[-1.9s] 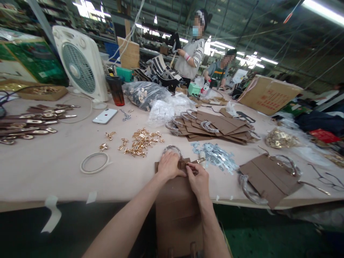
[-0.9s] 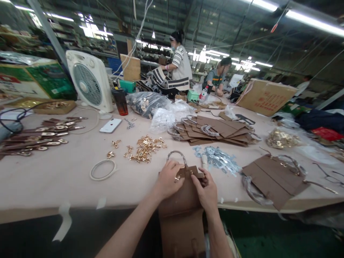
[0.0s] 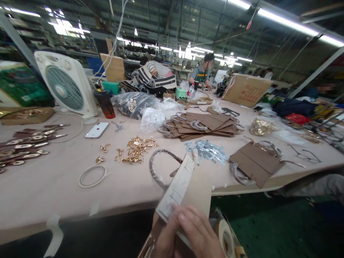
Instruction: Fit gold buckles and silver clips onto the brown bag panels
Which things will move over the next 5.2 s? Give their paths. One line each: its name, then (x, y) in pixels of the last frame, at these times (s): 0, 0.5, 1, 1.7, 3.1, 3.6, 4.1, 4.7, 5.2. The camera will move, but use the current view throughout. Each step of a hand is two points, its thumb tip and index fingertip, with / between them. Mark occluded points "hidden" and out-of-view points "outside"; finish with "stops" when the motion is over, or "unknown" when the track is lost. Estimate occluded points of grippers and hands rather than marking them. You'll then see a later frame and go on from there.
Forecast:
brown bag panel with handles and beige lining: (185, 204) (189, 201) (177, 206) (180, 193) (184, 208) (183, 209) (183, 208) (184, 197) (183, 197)
square silver clip: hidden hidden hidden hidden (194, 153) (176, 166) (174, 167) (178, 166) (178, 166)
left hand: (175, 211)/(181, 190) (168, 178)/(177, 178) (166, 168)/(167, 166) (167, 167)/(163, 158) (182, 174)/(178, 164) (182, 173)/(178, 164) stops
right hand: (173, 251)/(177, 224) (215, 212)/(212, 204) (194, 222)/(198, 197) (198, 211)/(202, 196) (195, 154)/(194, 152) (178, 166)/(177, 167) (177, 167)/(175, 168) (197, 157)/(194, 154) (207, 158)/(206, 158)

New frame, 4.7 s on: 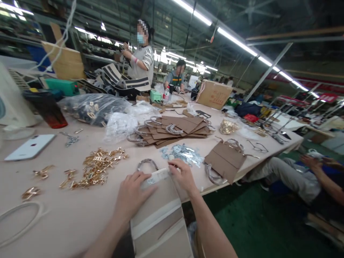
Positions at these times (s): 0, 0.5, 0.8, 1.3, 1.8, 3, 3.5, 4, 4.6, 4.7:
brown bag panel with handles and beige lining: (157, 219) (156, 220) (158, 229) (160, 229) (159, 231) (159, 232) (158, 222) (160, 232) (156, 232) (156, 232)
small silver clip: hidden (182, 164) (181, 164) (174, 171) (169, 174) (162, 178) stops
left hand: (154, 185)/(151, 177) (153, 186)/(151, 177) (153, 188)/(153, 177) (167, 181)/(163, 175) (166, 180)/(164, 181) (165, 182)/(162, 176) (166, 181)/(164, 175) (164, 187)/(162, 176) (139, 197)/(138, 187) (138, 197)/(138, 188)
right hand: (171, 167)/(168, 164) (183, 164)/(182, 164) (182, 165)/(182, 163) (174, 170)/(174, 167) (170, 174)/(169, 171) (164, 177)/(162, 175) (178, 169)/(177, 165) (184, 165)/(184, 165) (189, 164)/(190, 161) (190, 163)/(191, 161)

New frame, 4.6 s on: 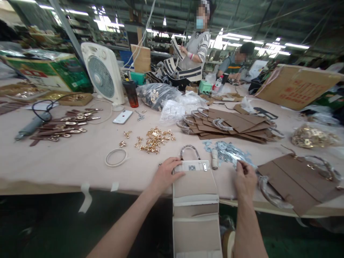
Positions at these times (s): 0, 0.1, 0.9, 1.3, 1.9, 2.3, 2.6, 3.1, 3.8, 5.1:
brown bag panel with handles and beige lining: (196, 208) (196, 208) (188, 206) (189, 207) (188, 208) (192, 207) (192, 205) (197, 205) (198, 206) (195, 203)
small silver clip: (238, 162) (240, 162) (188, 163) (188, 164) (178, 167) (178, 169) (180, 167) hidden hidden hidden
left hand: (184, 173)/(184, 165) (183, 173)/(183, 166) (182, 169)/(183, 167) (186, 177)/(183, 163) (183, 175)/(183, 163) (181, 174)/(183, 163) (184, 174)/(182, 162) (183, 175)/(189, 167) (206, 178)/(209, 170) (206, 176)/(207, 167)
right hand: (238, 164)/(238, 162) (240, 163)/(240, 162) (189, 165)/(189, 163) (188, 163)/(187, 162) (181, 167)/(178, 166) (180, 168)/(178, 165) (215, 164)/(213, 161) (241, 161)/(240, 157) (213, 155)/(216, 151) (225, 154)/(219, 160)

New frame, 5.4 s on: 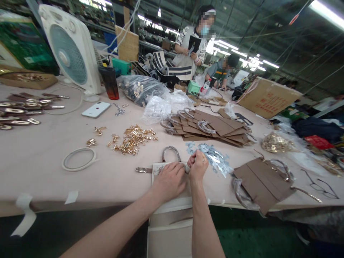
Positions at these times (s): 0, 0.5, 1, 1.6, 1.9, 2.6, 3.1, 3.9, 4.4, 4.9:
white-handled hand tool: (190, 166) (193, 162) (189, 162) (192, 166) (190, 167) (188, 166) (198, 186) (197, 189) (197, 189) (186, 168)
left hand: (184, 182)/(186, 170) (186, 182)/(184, 165) (186, 182)/(184, 165) (186, 182)/(183, 165) (185, 182)/(183, 165) (177, 181)/(177, 167) (176, 179)/(177, 163) (181, 181)/(182, 165) (181, 182)/(180, 166) (180, 183)/(179, 167)
right hand: (197, 151)/(193, 158) (204, 145)/(199, 152) (193, 149)/(190, 156) (203, 152)/(198, 159) (202, 154)/(197, 161) (200, 152)/(195, 160) (186, 166)/(187, 175) (185, 168)/(185, 168) (183, 168)/(185, 168) (197, 150)/(193, 160)

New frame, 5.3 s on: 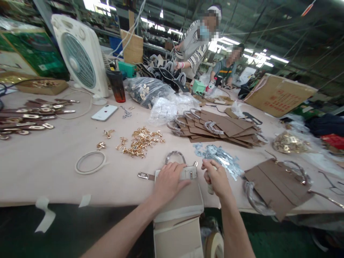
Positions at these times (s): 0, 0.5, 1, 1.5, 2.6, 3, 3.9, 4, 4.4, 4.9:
brown bag panel with handles and beige lining: (178, 215) (181, 215) (182, 218) (182, 220) (183, 218) (183, 220) (179, 222) (179, 222) (179, 221) (181, 219)
white-handled hand tool: (210, 186) (209, 197) (211, 198) (210, 197) (196, 173) (201, 175) (186, 182) (185, 182) (185, 181) (183, 180)
left hand: (190, 182)/(187, 168) (191, 178)/(188, 167) (192, 179)/(196, 166) (191, 179)/(193, 168) (191, 181)/(191, 171) (191, 183)/(192, 167) (177, 177)/(181, 175) stops
right hand: (204, 160)/(204, 168) (199, 175)/(196, 170) (195, 172)/(197, 173) (196, 171)/(198, 173) (204, 160)/(201, 173) (217, 162)/(212, 174) (203, 171)/(198, 183) (202, 172)/(197, 182) (203, 173)/(198, 184) (200, 171)/(195, 181)

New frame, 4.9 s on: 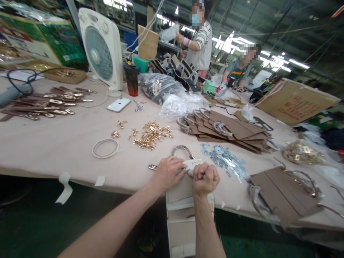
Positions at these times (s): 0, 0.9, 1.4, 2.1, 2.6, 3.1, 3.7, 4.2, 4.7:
white-handled hand tool: (192, 173) (187, 170) (193, 163) (190, 158) (190, 165) (187, 164) (191, 162) (188, 165) (186, 166)
right hand: (209, 167)/(203, 176) (199, 163)/(194, 173) (191, 153)/(187, 161) (191, 140)/(190, 151) (199, 149)/(198, 161) (192, 152)/(193, 164) (189, 154)/(191, 166) (196, 154)/(196, 166) (195, 157)/(195, 170)

